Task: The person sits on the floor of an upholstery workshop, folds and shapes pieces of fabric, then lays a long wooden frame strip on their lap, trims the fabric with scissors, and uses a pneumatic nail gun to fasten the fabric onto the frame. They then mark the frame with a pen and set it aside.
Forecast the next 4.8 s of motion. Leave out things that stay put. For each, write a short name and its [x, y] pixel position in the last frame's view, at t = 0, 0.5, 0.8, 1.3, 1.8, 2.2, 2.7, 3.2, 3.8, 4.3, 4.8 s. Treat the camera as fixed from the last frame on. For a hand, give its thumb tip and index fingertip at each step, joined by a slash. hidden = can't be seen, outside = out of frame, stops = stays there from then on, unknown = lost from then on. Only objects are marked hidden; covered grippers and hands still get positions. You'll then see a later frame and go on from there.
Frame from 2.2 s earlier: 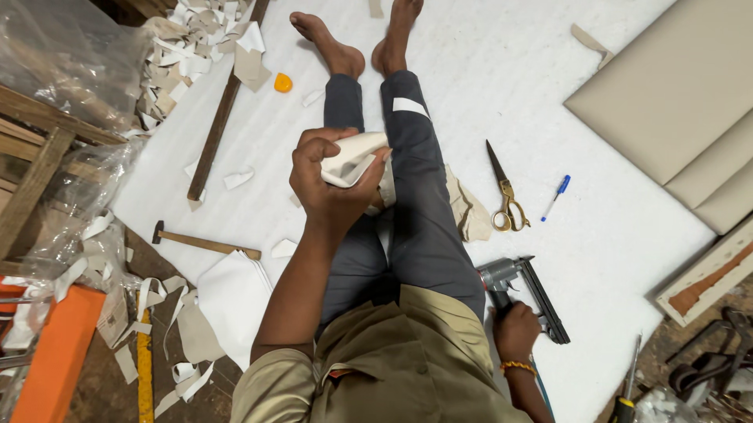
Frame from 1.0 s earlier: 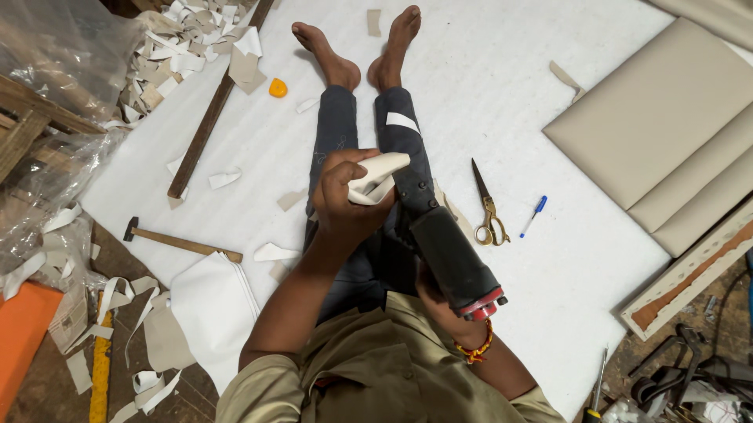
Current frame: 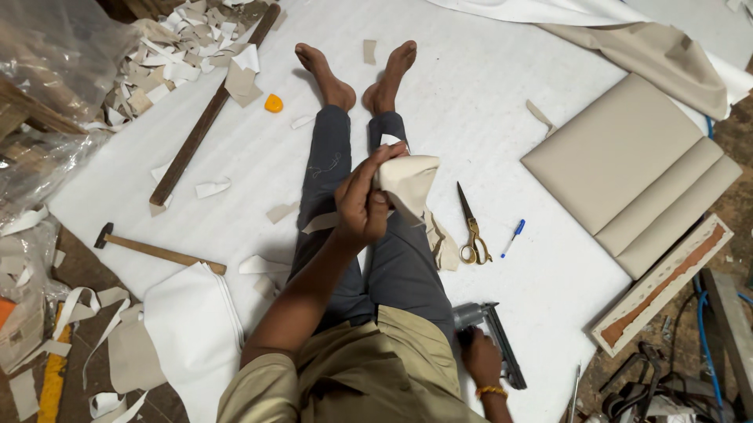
fabric-covered wooden frame strip: [404, 182] [385, 186] [367, 181] [374, 175] [366, 173] [372, 163] [400, 165] [397, 178] [403, 177] [398, 151] [394, 149]
left hand: [379, 184]/[382, 144] [381, 192]/[385, 153] [377, 185]/[378, 151] [374, 178]/[376, 143] [381, 174]/[382, 144] [379, 166]/[379, 138] [381, 165]/[390, 150] [373, 181]/[380, 169] [375, 181]/[387, 165] [369, 158]/[374, 138] [385, 167]/[387, 111]
right hand: [463, 329]/[473, 317] [416, 175]/[414, 164] [405, 171]/[411, 165] [442, 156]/[427, 146] [389, 169]/[383, 152] [408, 173]/[408, 165] [399, 235]/[418, 228] [393, 175]/[386, 186] [404, 194]/[404, 175] [399, 173]/[400, 151] [391, 172]/[388, 165]

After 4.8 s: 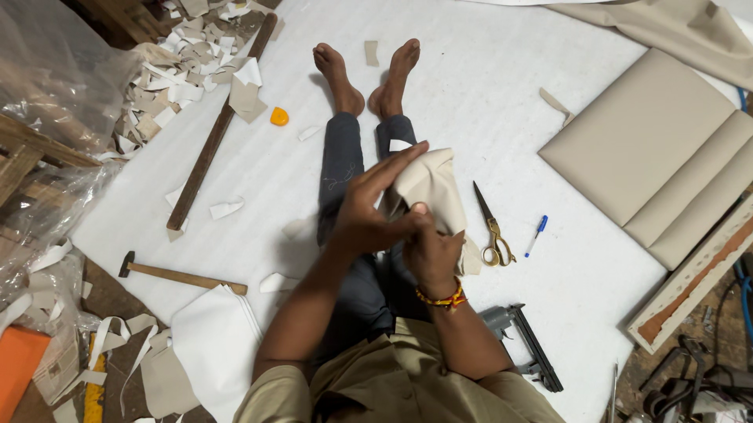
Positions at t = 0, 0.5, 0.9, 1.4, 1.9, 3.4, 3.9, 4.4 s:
fabric-covered wooden frame strip: [426, 186] [417, 201] [402, 193] [403, 187] [415, 194] [431, 230] [446, 244] [446, 253]
grey pneumatic nail gun: [519, 341] [519, 341] [519, 341] [517, 344] [500, 282] [512, 331] [520, 368] [520, 368]
left hand: [420, 211]/[417, 149] [406, 217]/[416, 165] [394, 202]/[396, 151] [398, 198]/[399, 150] [411, 208]/[412, 159] [423, 253]/[430, 196] [440, 265]/[444, 209] [447, 258]/[452, 224]
right hand: [423, 208]/[417, 199] [408, 228]/[400, 231] [483, 289]/[494, 297] [488, 342]/[504, 337] [475, 327]/[490, 302] [492, 333]/[503, 330] [470, 266]/[503, 259] [469, 277]/[467, 266]

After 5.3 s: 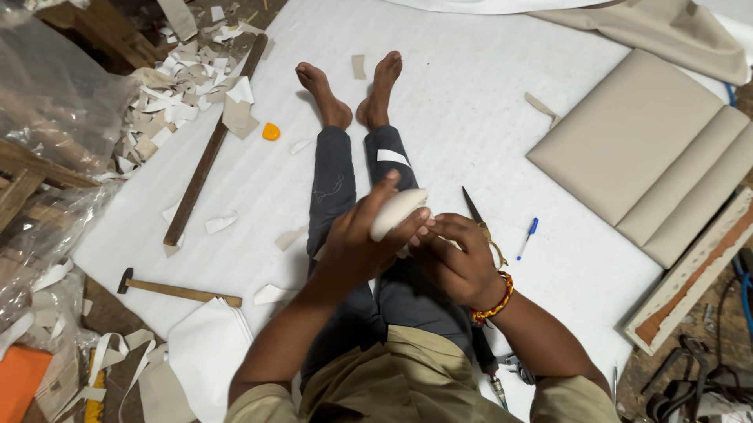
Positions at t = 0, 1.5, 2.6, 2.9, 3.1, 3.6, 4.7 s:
fabric-covered wooden frame strip: [398, 214] [404, 216] [420, 210] [421, 213] [418, 210] [414, 201] [239, 216]
grey pneumatic nail gun: [492, 356] [500, 313] [491, 285] [483, 281] [476, 280] [473, 272] [489, 315]
left hand: [414, 227]/[427, 213] [410, 225]/[426, 213] [427, 223]/[437, 213] [435, 228]/[434, 215] [434, 227]/[434, 213] [429, 220]/[427, 207] [59, 271]/[56, 258]
right hand: [412, 251]/[417, 244] [490, 324]/[495, 318] [470, 318]/[475, 300] [462, 318]/[461, 311] [458, 316]/[456, 311] [455, 310]/[454, 300] [482, 249]/[485, 244]

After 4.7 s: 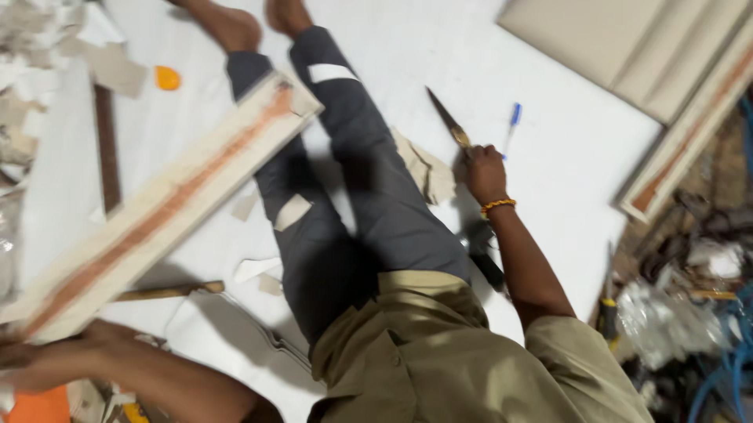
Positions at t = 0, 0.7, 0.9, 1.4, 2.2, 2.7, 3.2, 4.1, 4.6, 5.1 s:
fabric-covered wooden frame strip: [162, 209] [282, 198] [283, 190] [275, 185] [270, 197] [273, 203] [270, 200] [274, 209] [275, 207] [285, 211]
brass-handled scissors: [459, 135] [435, 107] [437, 131] [377, 200] [345, 206] [345, 194] [358, 209] [361, 207] [369, 215] [409, 183]
narrow beige fabric offcut: hidden hidden hidden hidden hidden hidden hidden hidden [339, 189] [142, 203]
left hand: outside [185, 238]/[163, 239] [198, 229]/[168, 234] [261, 168]/[213, 139] [348, 162]/[342, 162] [357, 170]/[349, 174] [355, 151]/[347, 152] [345, 159]/[338, 158] [320, 159]/[314, 157] [271, 223]/[262, 186]
right hand: [465, 157]/[467, 150] [456, 154]/[458, 158] [457, 195]/[463, 201] [428, 241]/[423, 265] [423, 230]/[406, 265] [408, 226]/[412, 253] [421, 240]/[406, 273] [402, 240]/[394, 271] [397, 249]/[399, 271] [443, 212]/[435, 236]

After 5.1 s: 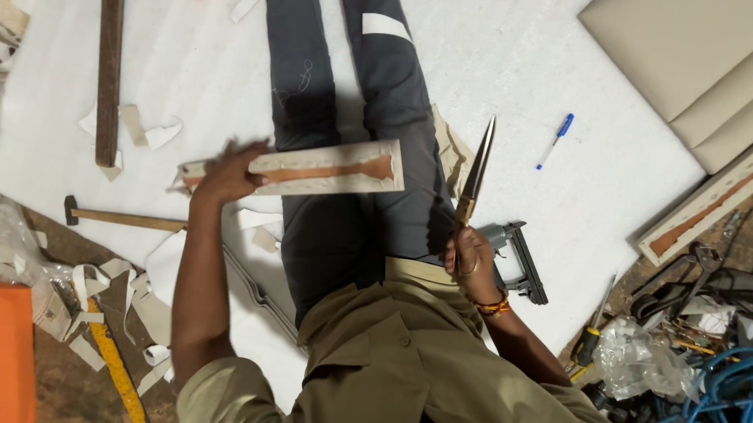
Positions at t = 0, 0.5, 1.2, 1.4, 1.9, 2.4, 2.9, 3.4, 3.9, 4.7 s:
fabric-covered wooden frame strip: [294, 172] [277, 107] [326, 169] [320, 166] [309, 177] [319, 177] [320, 182] [317, 184] [318, 193] [320, 184]
brass-handled scissors: [468, 202] [476, 202] [469, 224] [471, 228] [450, 253] [447, 242] [437, 241] [435, 247] [428, 239] [493, 170]
white rectangular fabric offcut: hidden hidden hidden hidden hidden hidden hidden hidden [402, 184] [201, 24]
left hand: [276, 183]/[274, 138] [291, 110]/[287, 86] [308, 183]/[333, 181] [359, 196]/[343, 173] [430, 160]/[429, 155] [426, 164]/[418, 167] [413, 179]/[398, 175] [394, 183]/[392, 181] [390, 198]/[393, 200] [316, 172]/[291, 124]
right hand: [465, 217]/[447, 239] [471, 222]/[454, 240] [471, 244]/[456, 262] [472, 250]/[458, 268] [474, 285]/[444, 292] [481, 263]/[444, 284] [445, 263]/[443, 281] [464, 280]/[432, 284] [448, 267]/[428, 278] [476, 181]/[484, 200]

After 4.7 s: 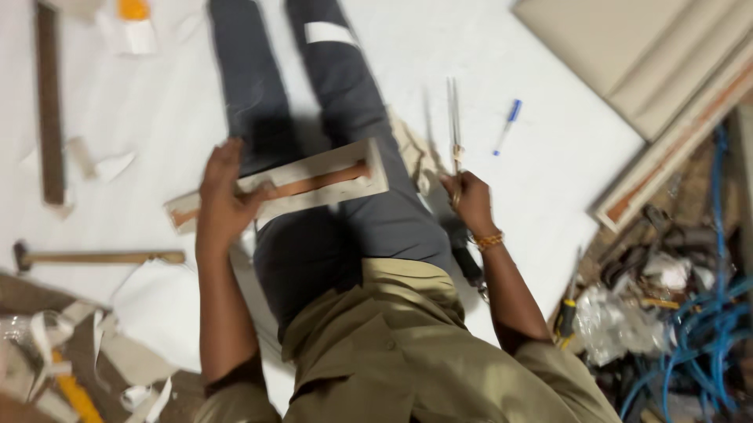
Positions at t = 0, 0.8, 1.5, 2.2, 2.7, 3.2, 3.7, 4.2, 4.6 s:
fabric-covered wooden frame strip: [282, 189] [349, 91] [607, 135] [674, 153] [620, 133] [550, 115] [470, 120] [441, 126] [441, 116]
brass-handled scissors: [455, 159] [433, 137] [433, 137] [433, 137] [433, 137] [433, 137] hidden hidden hidden
left hand: [277, 177]/[244, 131] [389, 177]/[417, 173] [349, 143]/[351, 112] [328, 156]/[324, 127] [362, 159]/[360, 134] [430, 185]/[436, 161] [511, 66]/[481, 15] [448, 97]/[435, 55] [420, 130]/[408, 92]
right hand: [438, 170]/[449, 187] [432, 229]/[396, 198] [549, 198]/[593, 192] [610, 182]/[674, 184] [592, 207]/[568, 167] [521, 208]/[492, 167] [459, 224]/[431, 176] [442, 173]/[456, 140] [443, 114]/[470, 97]

